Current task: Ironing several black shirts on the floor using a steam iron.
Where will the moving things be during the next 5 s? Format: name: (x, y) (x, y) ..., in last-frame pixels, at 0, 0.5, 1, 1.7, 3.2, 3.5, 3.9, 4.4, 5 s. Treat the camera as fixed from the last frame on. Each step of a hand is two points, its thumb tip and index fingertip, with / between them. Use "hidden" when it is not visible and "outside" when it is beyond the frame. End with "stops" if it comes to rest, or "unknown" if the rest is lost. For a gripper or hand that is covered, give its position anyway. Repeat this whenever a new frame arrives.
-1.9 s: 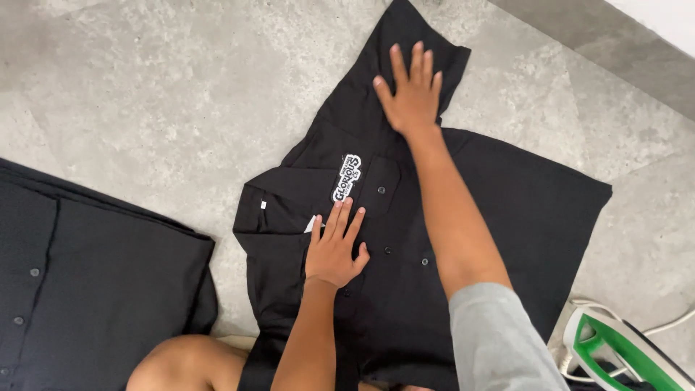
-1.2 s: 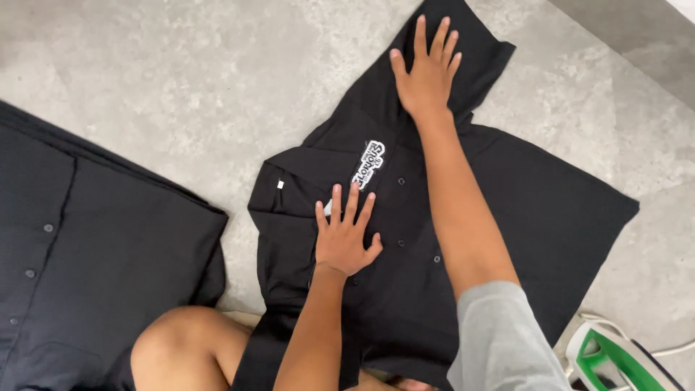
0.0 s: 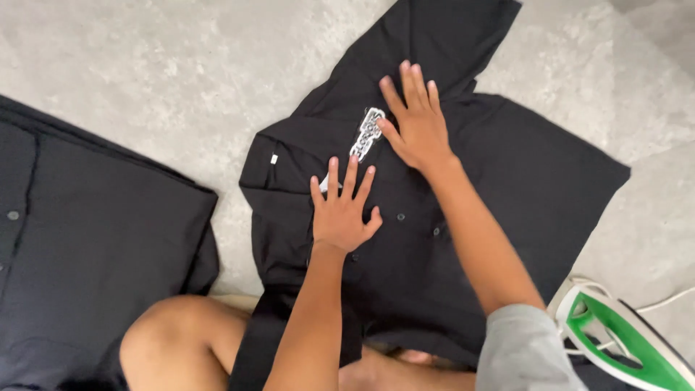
left hand: (375, 211)/(371, 166) (374, 209)/(372, 166) (381, 212)/(378, 167) (476, 149)/(477, 90) (490, 221)/(497, 181) (493, 229)/(499, 190) (492, 229)/(503, 189) (490, 230)/(505, 190) (465, 132)/(467, 92)
right hand: (379, 121)/(386, 79) (372, 182)/(376, 132) (535, 159)/(569, 138) (585, 181)/(622, 178) (538, 262)/(569, 258) (491, 243)/(510, 218) (510, 209)/(533, 180) (540, 178)/(571, 151) (489, 171)/(518, 140)

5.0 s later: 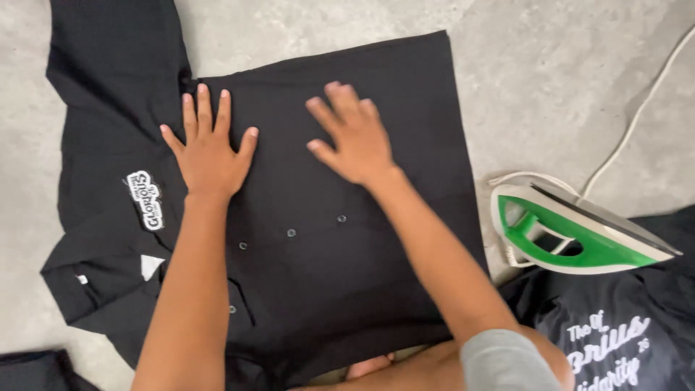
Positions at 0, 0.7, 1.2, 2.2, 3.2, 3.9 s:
left hand: (254, 133)/(227, 95) (254, 128)/(227, 93) (252, 129)/(222, 92) (252, 130)/(227, 94) (348, 158)/(321, 121) (347, 155)/(318, 119)
right hand: (313, 146)/(312, 100) (278, 162)/(275, 118) (392, 117)/(415, 80) (381, 133)/(395, 93) (309, 113)/(306, 73) (344, 147)/(344, 104)

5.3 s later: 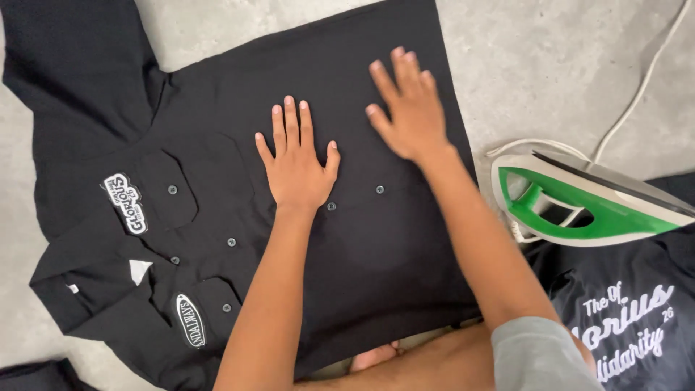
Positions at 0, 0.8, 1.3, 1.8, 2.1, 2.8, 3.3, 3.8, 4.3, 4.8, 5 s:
green and white steam iron: (581, 202) (581, 202) (581, 202) (581, 202) (562, 228) (591, 233) (479, 265) (430, 263) (446, 260) (445, 262) (438, 263)
right hand: (358, 117)/(362, 69) (358, 50)/(369, 0) (387, 207)/(395, 164) (472, 248)/(471, 247) (508, 243)/(514, 226) (503, 233)/(499, 219) (454, 234)/(463, 202) (417, 223)/(416, 195) (434, 221)/(433, 192) (434, 222)/(434, 193) (428, 224)/(428, 195)

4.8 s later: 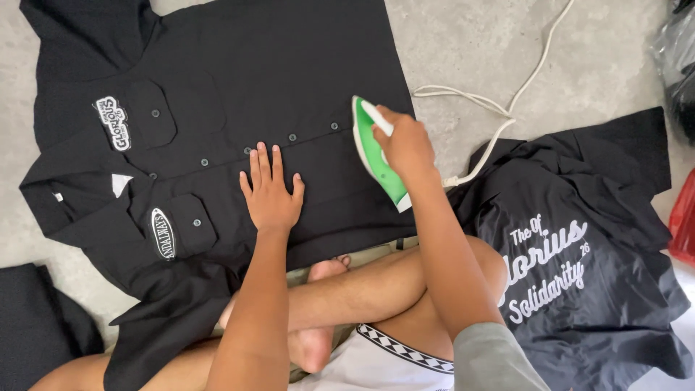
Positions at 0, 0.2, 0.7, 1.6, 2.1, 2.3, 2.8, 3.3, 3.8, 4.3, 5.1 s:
green and white steam iron: (382, 152) (377, 155) (389, 142) (393, 146) (404, 148) (383, 146) (402, 139) (404, 141) (426, 134) (337, 185) (313, 183)
left hand: (296, 175)/(275, 148) (296, 176)/(275, 147) (298, 177)/(277, 148) (298, 176)/(278, 147) (298, 175)/(279, 146) (299, 176)/(280, 147) (300, 176)/(281, 146) (300, 176)/(280, 146) (303, 176)/(284, 146) (296, 175)/(280, 146) (228, 188)/(208, 160)
right hand: (377, 132)/(378, 113) (373, 135)/(374, 116) (381, 126)/(385, 108) (389, 125)/(392, 106) (397, 128)/(404, 108) (366, 140)/(367, 120) (399, 120)/(403, 99) (401, 121)/(407, 102) (430, 106)/(440, 92) (336, 163)/(334, 138) (312, 158)/(313, 136)

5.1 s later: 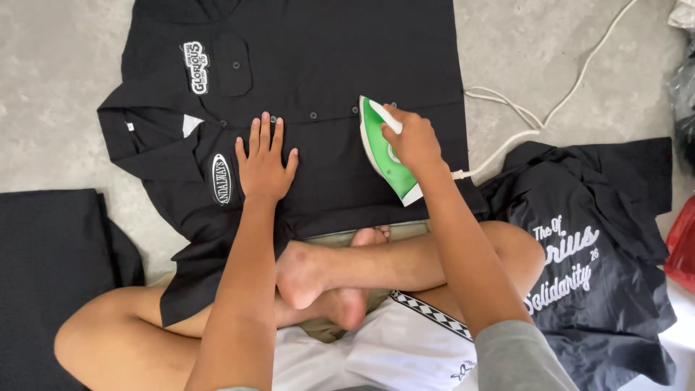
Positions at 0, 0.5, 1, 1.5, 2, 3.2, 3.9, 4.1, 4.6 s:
green and white steam iron: (390, 149) (394, 150) (396, 150) (344, 155) (348, 151) (344, 159) (296, 157) stops
left hand: (294, 150)/(278, 122) (294, 150)/(279, 121) (294, 150)/(279, 120) (291, 152)/(277, 122) (291, 152)/(276, 122) (249, 159)/(234, 123) (209, 162)/(196, 136) stops
right hand: (386, 129)/(387, 110) (393, 128)/(396, 109) (389, 131)/(394, 113) (337, 135)/(339, 114) (339, 133)/(344, 113) (333, 136)/(337, 117) (282, 134)/(289, 113) (283, 133)/(289, 113) (290, 131)/(297, 112)

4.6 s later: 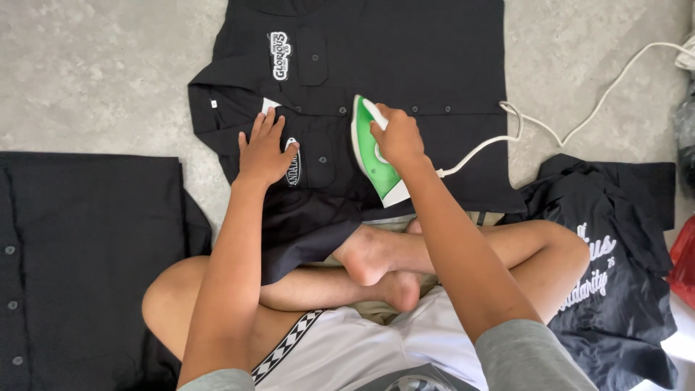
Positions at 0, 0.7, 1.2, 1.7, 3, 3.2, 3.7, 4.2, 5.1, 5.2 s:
green and white steam iron: (378, 150) (359, 145) (342, 141) (344, 146) (345, 75) (341, 72) (330, 70) (311, 69) (292, 63) (292, 62)
black button-up shirt with white chest patches: (350, 100) (350, 100) (350, 100) (350, 100) (350, 100) (373, 106) (365, 102) (358, 105) stops
left hand: (295, 144)/(281, 120) (298, 145)/(283, 122) (300, 143)/(286, 122) (298, 144)/(285, 122) (240, 97)/(232, 73) (237, 100)/(232, 78) (232, 96)/(231, 84) (234, 96)/(225, 84) (241, 104)/(229, 87) (241, 103)/(229, 87)
right hand: (376, 126)/(380, 110) (351, 122)/(355, 103) (330, 117)/(334, 100) (335, 123)/(339, 105) (325, 84)/(337, 74) (317, 87)/(329, 73) (301, 82)/(318, 65) (285, 81)/(302, 59) (268, 71)/(286, 52) (266, 70)/(286, 51)

